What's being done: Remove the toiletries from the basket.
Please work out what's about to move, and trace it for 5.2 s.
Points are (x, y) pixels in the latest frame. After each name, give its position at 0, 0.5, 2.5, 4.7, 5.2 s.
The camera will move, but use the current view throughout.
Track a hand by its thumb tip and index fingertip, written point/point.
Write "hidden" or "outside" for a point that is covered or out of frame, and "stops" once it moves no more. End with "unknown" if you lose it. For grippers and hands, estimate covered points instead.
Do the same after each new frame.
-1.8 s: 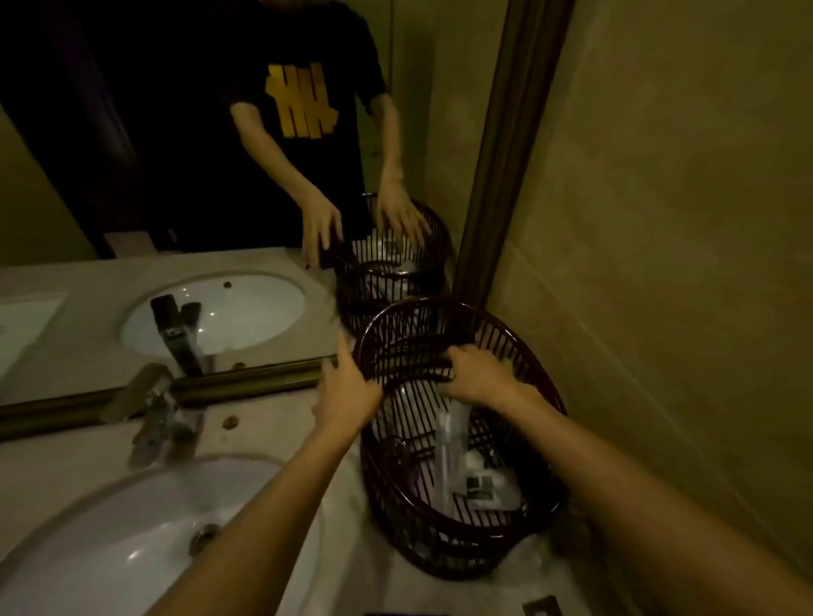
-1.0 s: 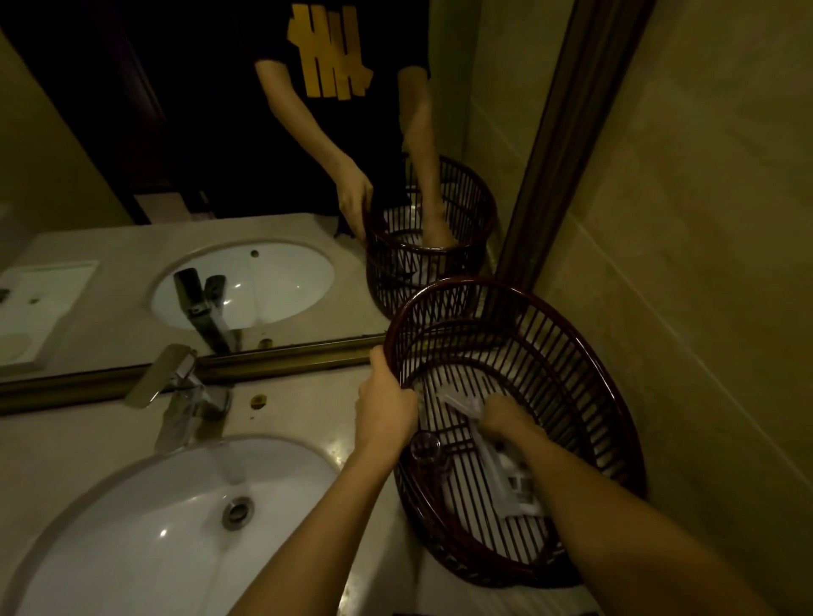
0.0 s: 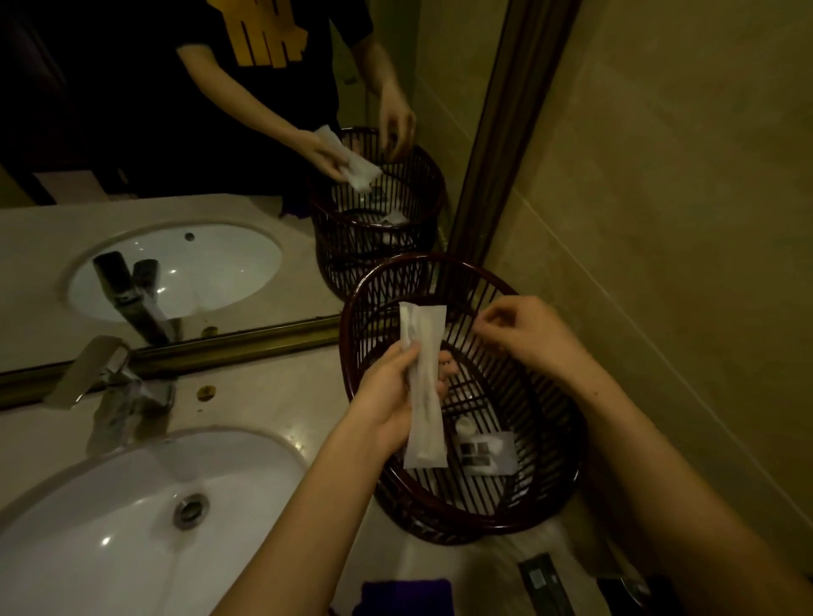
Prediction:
long white toothbrush packet: (422, 387) (404, 378) (409, 376) (441, 392) (423, 444)
long white comb packet: (427, 384) (410, 376) (414, 374) (442, 388) (425, 439)
small white sachet with black label: (486, 453) (484, 453) (412, 370) (403, 365) (371, 404)
small round white soap: (465, 427) (465, 427) (425, 381) (383, 355) (344, 380)
left hand: (422, 342)/(435, 335) (429, 349)/(427, 332) (411, 328)/(430, 340) (406, 344)/(413, 336) (377, 374)/(378, 354)
right hand: (473, 328)/(475, 330) (462, 435)/(463, 421) (435, 355)/(440, 361) (429, 402)/(428, 387) (460, 376)/(449, 339)

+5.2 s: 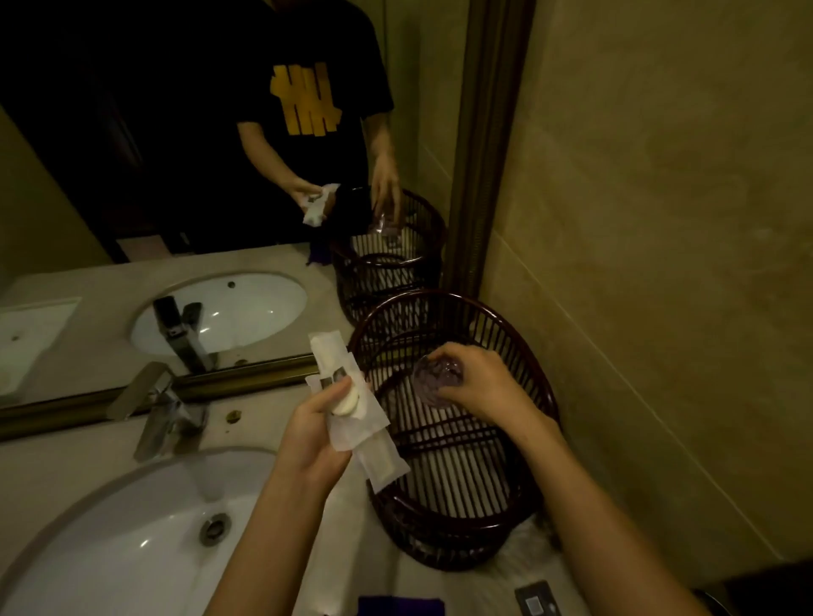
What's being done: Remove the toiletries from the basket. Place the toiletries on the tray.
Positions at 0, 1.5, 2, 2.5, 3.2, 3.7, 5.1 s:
purple glass cup: (436, 380) outside outside outside outside stops
long white toothbrush packet: (357, 414) outside outside outside outside outside outside
long white comb packet: (361, 411) outside outside outside outside outside outside
small white sachet with black label: (348, 406) outside outside outside outside outside outside
small round white soap: (346, 401) outside outside outside outside hidden outside
left hand: (356, 383)/(360, 368) outside unknown
right hand: (438, 392)/(430, 360) outside outside outside outside outside outside

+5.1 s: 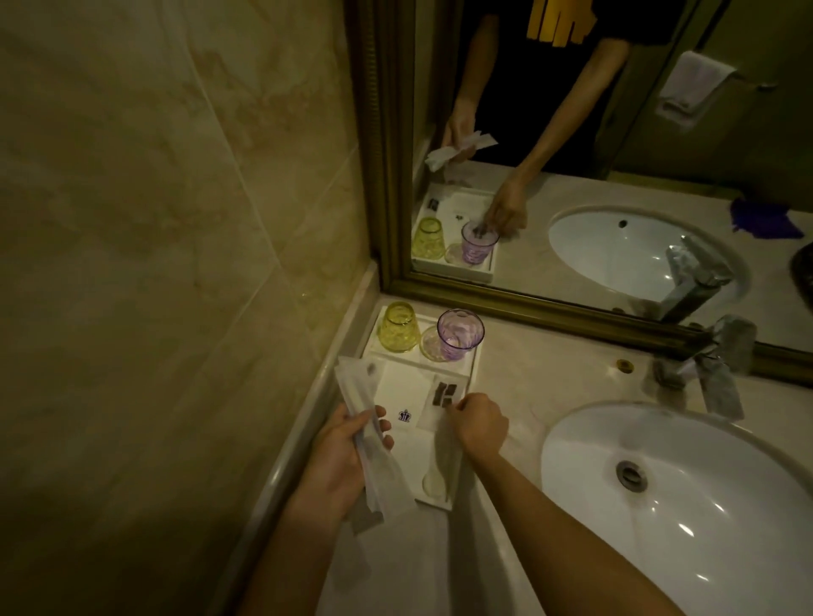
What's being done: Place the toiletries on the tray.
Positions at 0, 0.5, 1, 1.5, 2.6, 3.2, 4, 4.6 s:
long white toothbrush packet: (366, 439) (404, 433) (401, 444) (348, 473) (401, 414) (392, 414) (384, 419) (384, 419)
long white comb packet: (377, 438) (416, 434) (425, 423) (423, 441) (412, 449) (412, 449) (412, 449) (432, 432)
left hand: (373, 415)/(376, 399) (411, 408)/(413, 387) (413, 427)/(417, 404) (354, 461)/(358, 440) (386, 469)/(389, 454) (375, 472)/(373, 448) (387, 493)/(372, 452) (415, 480)/(416, 445)
right hand: (457, 407)/(458, 415) (426, 373)/(437, 395) (429, 376)/(437, 392) (439, 412)/(440, 426) (407, 347)/(416, 348) (398, 383)/(397, 356) (409, 400)/(405, 374) (468, 413)/(470, 423)

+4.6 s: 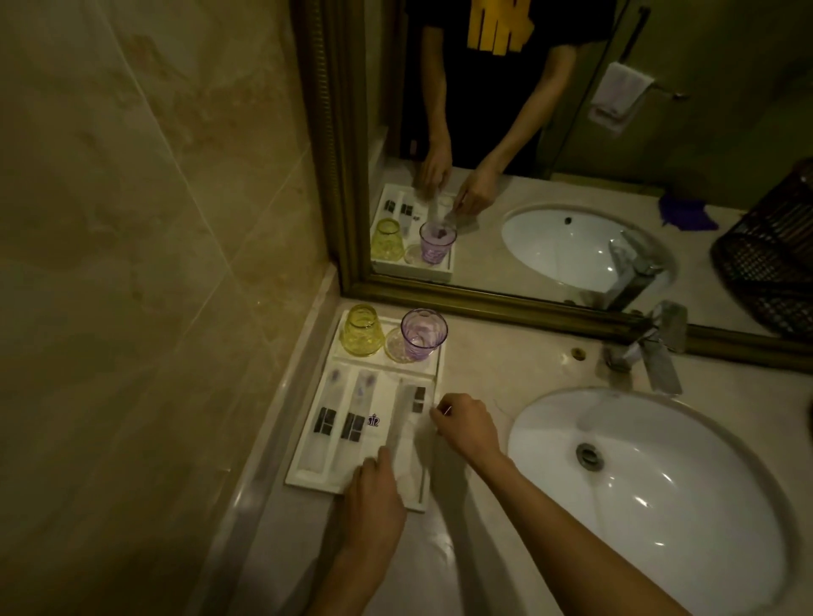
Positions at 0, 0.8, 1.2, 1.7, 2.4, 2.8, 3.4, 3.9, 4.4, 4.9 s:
long white comb packet: (404, 434) (377, 438) (373, 433) (382, 426) stops
left hand: (389, 485)/(387, 449) (357, 478)/(358, 446) (389, 505)/(377, 462) (395, 519)/(381, 471) (422, 523)/(420, 478) (421, 527)/(419, 482) (422, 521)/(421, 478) (423, 518)/(421, 476) (422, 517)/(424, 481) (405, 501)/(408, 470)
right hand: (437, 412)/(439, 422) (390, 427)/(394, 437) (390, 428)/(388, 422) (434, 409)/(419, 399) (431, 407)/(415, 391) (411, 397)/(401, 386) (412, 393)/(423, 396) (413, 411)/(411, 395) (418, 390)/(427, 379) (408, 352)/(436, 321)

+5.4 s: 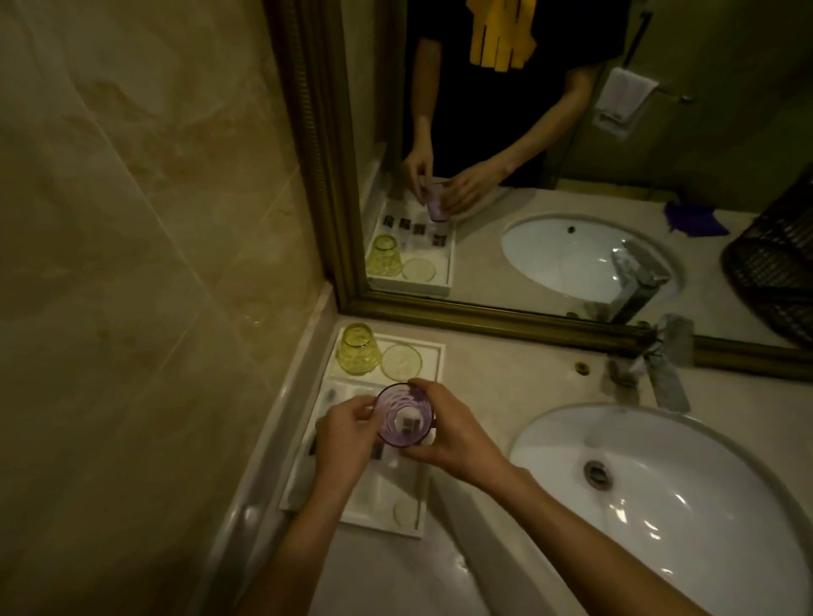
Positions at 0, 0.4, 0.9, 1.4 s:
purple glass cup: (403, 415) (402, 419) (406, 357) (402, 356)
left hand: (383, 407)/(380, 401) (379, 416)/(375, 407) (377, 441)/(363, 402) (368, 493)/(359, 443)
right hand: (397, 452)/(409, 383) (435, 392)/(430, 417) (404, 355)/(413, 348) (394, 366)/(409, 341)

